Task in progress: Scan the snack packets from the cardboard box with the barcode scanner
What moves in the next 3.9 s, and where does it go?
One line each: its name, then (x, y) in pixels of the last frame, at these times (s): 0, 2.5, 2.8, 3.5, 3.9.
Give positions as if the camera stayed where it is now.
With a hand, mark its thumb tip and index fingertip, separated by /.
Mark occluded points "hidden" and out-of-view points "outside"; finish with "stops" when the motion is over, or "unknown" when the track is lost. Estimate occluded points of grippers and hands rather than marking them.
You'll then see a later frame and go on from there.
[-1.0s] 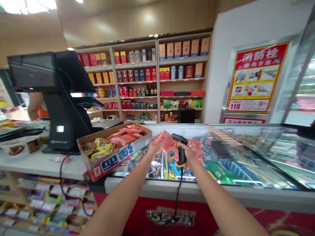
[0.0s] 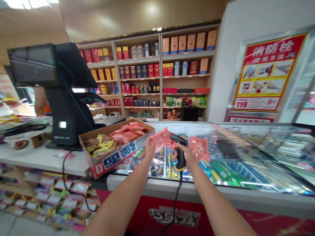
black and yellow barcode scanner: (180, 151) (179, 143) (177, 145) stops
right hand: (176, 143)/(175, 148) (175, 137)/(176, 141) (174, 139)/(174, 142) stops

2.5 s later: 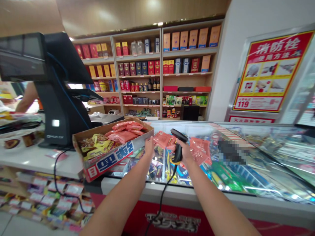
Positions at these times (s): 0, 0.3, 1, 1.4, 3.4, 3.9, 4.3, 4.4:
red snack packet: (163, 139) (163, 138) (160, 136) (161, 136) (135, 130) stops
left hand: (153, 135)/(153, 138) (160, 138)/(156, 137) (153, 135)/(151, 134) (154, 135)/(152, 135) (161, 144)/(155, 143) (156, 141)/(155, 134) (153, 137)/(153, 139) (152, 137)/(152, 139)

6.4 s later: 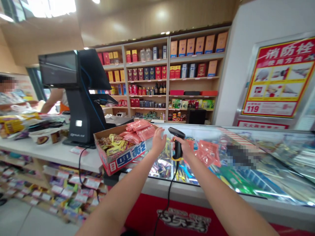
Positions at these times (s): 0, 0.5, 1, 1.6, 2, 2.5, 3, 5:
black and yellow barcode scanner: (178, 143) (193, 148) (192, 150) (189, 153) (189, 157) (189, 157) (176, 144) (191, 145)
red snack packet: hidden hidden (171, 145) (167, 139) (167, 137) (168, 139) (155, 126) (145, 127)
right hand: (174, 137)/(173, 140) (191, 142)/(190, 147) (190, 143)/(187, 146) (184, 146)/(184, 151) (182, 150)/(182, 156) (183, 149)/(182, 154) (170, 138)/(170, 140) (187, 138)/(187, 141)

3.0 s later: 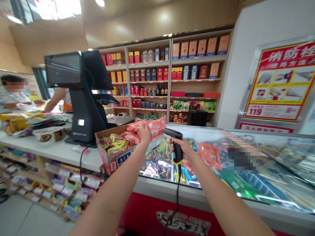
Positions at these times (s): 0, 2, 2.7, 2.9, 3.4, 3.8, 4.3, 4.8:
black and yellow barcode scanner: (177, 145) (192, 146) (189, 154) (188, 155) (188, 156) (189, 154) (165, 143) (167, 147)
red snack packet: (156, 127) (146, 128) (146, 128) (146, 128) (146, 128) (146, 128) hidden hidden
red snack packet: hidden (167, 139) (168, 137) (167, 137) (167, 138) (167, 138) (136, 125) (122, 145)
left hand: (146, 125)/(146, 126) (169, 144)/(162, 139) (164, 137)/(161, 138) (161, 138)/(159, 140) (161, 138)/(159, 140) (161, 139)/(159, 141) (128, 125)/(125, 124) (140, 128)/(138, 121)
right hand: (171, 139)/(170, 141) (188, 140)/(187, 142) (183, 148)/(182, 149) (182, 148)/(182, 151) (181, 149)/(181, 153) (183, 146)/(182, 151) (160, 136)/(158, 140) (162, 141)/(160, 145)

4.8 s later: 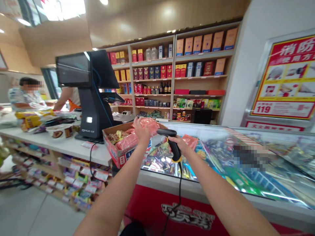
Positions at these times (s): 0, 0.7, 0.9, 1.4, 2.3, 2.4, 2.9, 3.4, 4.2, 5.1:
black and yellow barcode scanner: (172, 143) (201, 147) (201, 148) (200, 151) (197, 149) (192, 145) (170, 141) (195, 143) (202, 146) (202, 152)
red snack packet: hidden (185, 142) (184, 144) (173, 132) (173, 131) (170, 127) (131, 126) (130, 133) stops
red snack packet: hidden hidden hidden (188, 142) (188, 142) (188, 142) (188, 142) (188, 142) (188, 143) (182, 138)
left hand: (146, 125)/(143, 118) (183, 147)/(176, 144) (180, 145)/(176, 145) (168, 134)/(167, 134) (167, 133)/(166, 133) (163, 129)/(162, 130) (132, 128)/(125, 121) (173, 133)/(174, 131) (178, 143)/(176, 143) unknown
right hand: (167, 138)/(165, 141) (197, 141)/(195, 145) (197, 141)/(196, 146) (195, 146)/(194, 147) (192, 142)/(192, 146) (187, 139)/(185, 143) (164, 136)/(163, 140) (191, 137)/(189, 141) (199, 140)/(197, 144) (196, 146)/(195, 149)

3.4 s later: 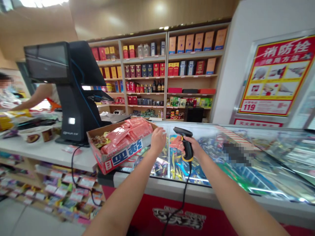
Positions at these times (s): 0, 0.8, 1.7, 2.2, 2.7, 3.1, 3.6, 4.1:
black and yellow barcode scanner: (187, 143) (194, 146) (194, 152) (194, 151) (176, 141) (153, 136) (176, 151) (192, 165)
cardboard snack box: (123, 144) (123, 144) (123, 144) (123, 144) (123, 144) (123, 144) (125, 141) (126, 138)
red snack packet: (177, 143) (180, 143) (174, 138) (171, 135) (143, 130) (118, 126) (111, 134) hidden
left hand: (164, 133)/(166, 131) (170, 143)/(169, 143) unknown
right hand: (182, 137)/(181, 141) (190, 140)/(189, 144) (188, 146)/(186, 149) (188, 144)/(187, 148) (171, 136)/(169, 140) (148, 132)/(146, 131) (172, 143)/(170, 147) (190, 153)/(190, 159)

